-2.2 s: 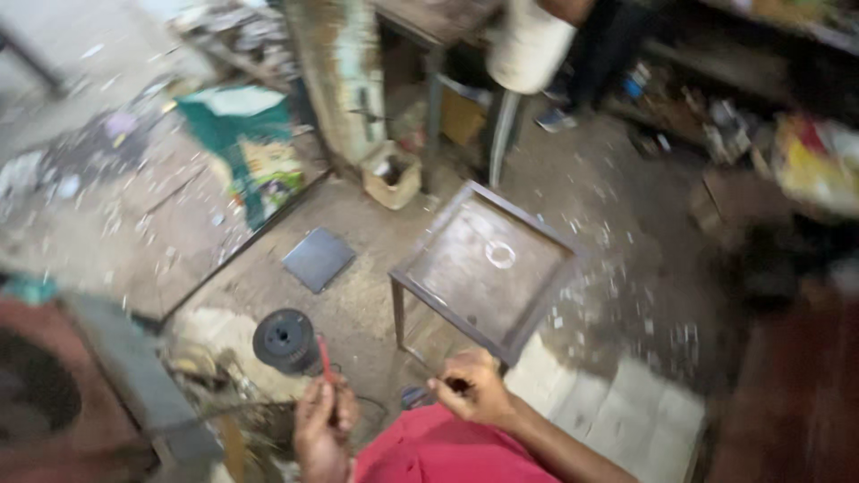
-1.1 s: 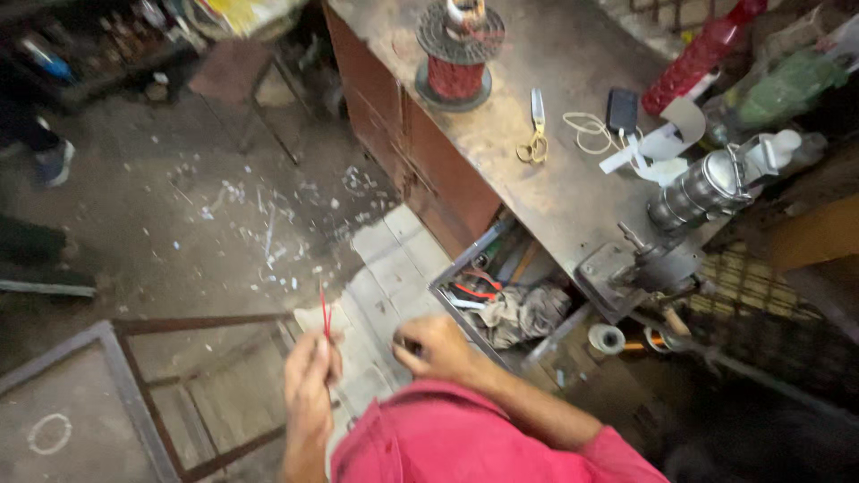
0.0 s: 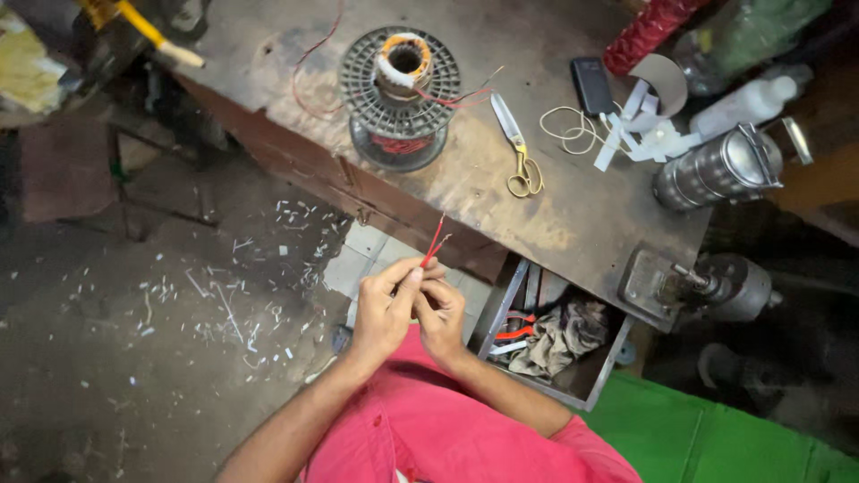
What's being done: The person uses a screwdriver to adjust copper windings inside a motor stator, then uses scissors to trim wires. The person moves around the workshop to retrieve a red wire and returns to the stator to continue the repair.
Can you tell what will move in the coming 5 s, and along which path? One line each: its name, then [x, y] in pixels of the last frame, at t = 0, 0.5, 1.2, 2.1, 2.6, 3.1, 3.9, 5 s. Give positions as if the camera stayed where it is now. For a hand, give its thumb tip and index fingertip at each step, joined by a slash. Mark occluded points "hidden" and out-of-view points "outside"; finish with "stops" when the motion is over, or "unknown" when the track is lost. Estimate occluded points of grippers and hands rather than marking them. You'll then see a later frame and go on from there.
red test wire with two bare ends: [429, 255] [468, 197] [490, 182] [495, 180] [501, 178] [504, 186] [498, 172] [462, 185]
left hand: [415, 268]/[429, 260] [438, 149]/[445, 130] [476, 122]/[481, 108] [483, 141]/[491, 121] [485, 145]/[492, 126] [490, 158]/[501, 127] [482, 136]/[488, 117] [417, 199]/[420, 182]
right hand: [412, 287]/[407, 287] [510, 175]/[499, 173] [505, 152]/[489, 152] [506, 150]/[492, 147] [518, 156]/[502, 154] [520, 169]/[505, 167] [501, 145]/[487, 149] [502, 137]/[487, 135]

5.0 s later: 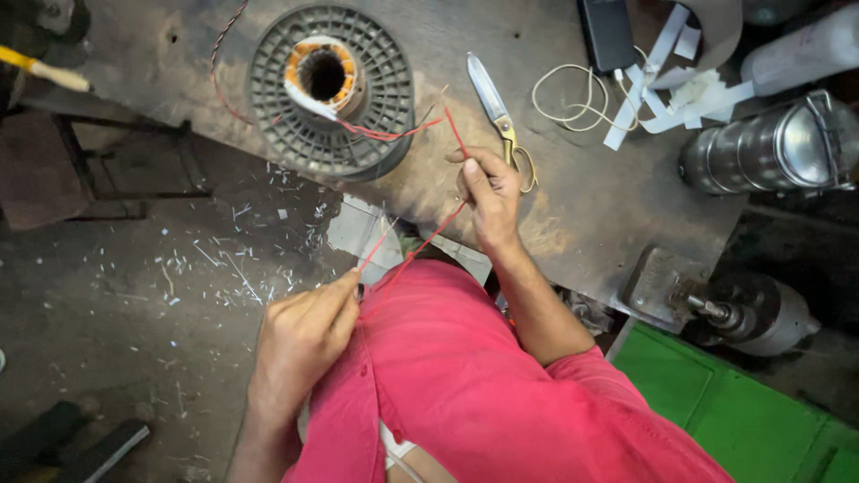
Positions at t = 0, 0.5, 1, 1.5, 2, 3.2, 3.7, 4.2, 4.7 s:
red test wire with two bare ends: [416, 251] [406, 258] [427, 252] [452, 229] [455, 226] [291, 322] [236, 326] [151, 381] [201, 341]
motor stator with copper windings: [325, 76] [325, 76] [325, 76] [325, 76] [325, 76] [325, 76] [325, 76] [317, 83] [391, 115]
left hand: [354, 295]/[354, 274] [339, 296]/[338, 278] [375, 281]/[378, 257] [436, 182]/[435, 164] [434, 188]/[433, 188] [307, 334]/[306, 320] [256, 329]/[257, 327] [161, 377]/[134, 398] [231, 344]/[225, 333]
right hand: [469, 165]/[453, 159] [472, 167]/[454, 161] [485, 166]/[467, 169] [472, 162]/[457, 167] [473, 164]/[457, 170] [367, 329]/[364, 321] [288, 341]/[279, 310] [305, 127]/[268, 24] [440, 52]/[320, 81]

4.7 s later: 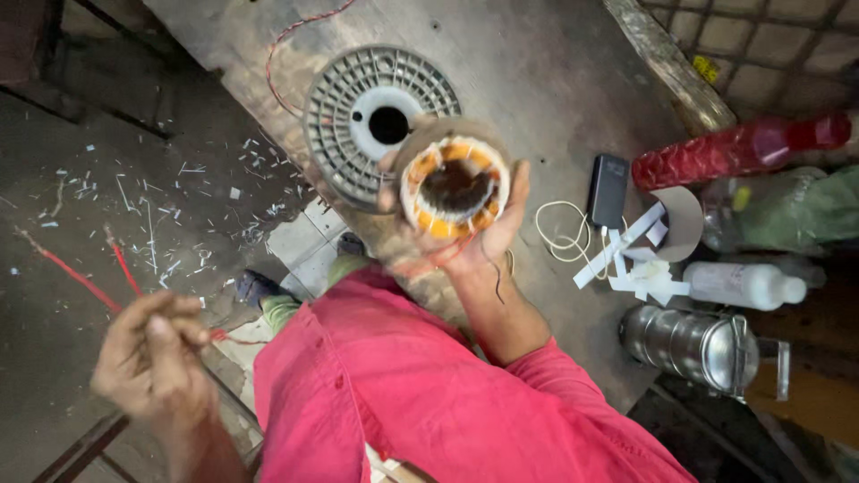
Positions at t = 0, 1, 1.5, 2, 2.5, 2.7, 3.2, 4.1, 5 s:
red test wire with two bare ends: [132, 302] [129, 343] [163, 343] [167, 345] [171, 350] [171, 353] [156, 350] [155, 338] [169, 347]
motor stator with copper windings: [454, 182] [329, 322] [331, 336] [348, 334] [355, 348] [356, 347] [351, 333] [329, 335] [323, 346]
left hand: [164, 320]/[163, 304] [326, 417]/[93, 289] [315, 424]/[129, 301] [304, 426]/[128, 301] [311, 435]/[130, 313] [316, 439]/[132, 314] [331, 425]/[151, 330] [325, 419]/[138, 325] [203, 455]/[158, 263]
right hand: [533, 161]/[419, 128] [397, 301]/[308, 292] [406, 355]/[293, 311] [434, 358]/[316, 276] [437, 368]/[319, 276] [433, 369]/[317, 277] [415, 371]/[296, 281] [395, 387]/[296, 282] [372, 437]/[296, 282]

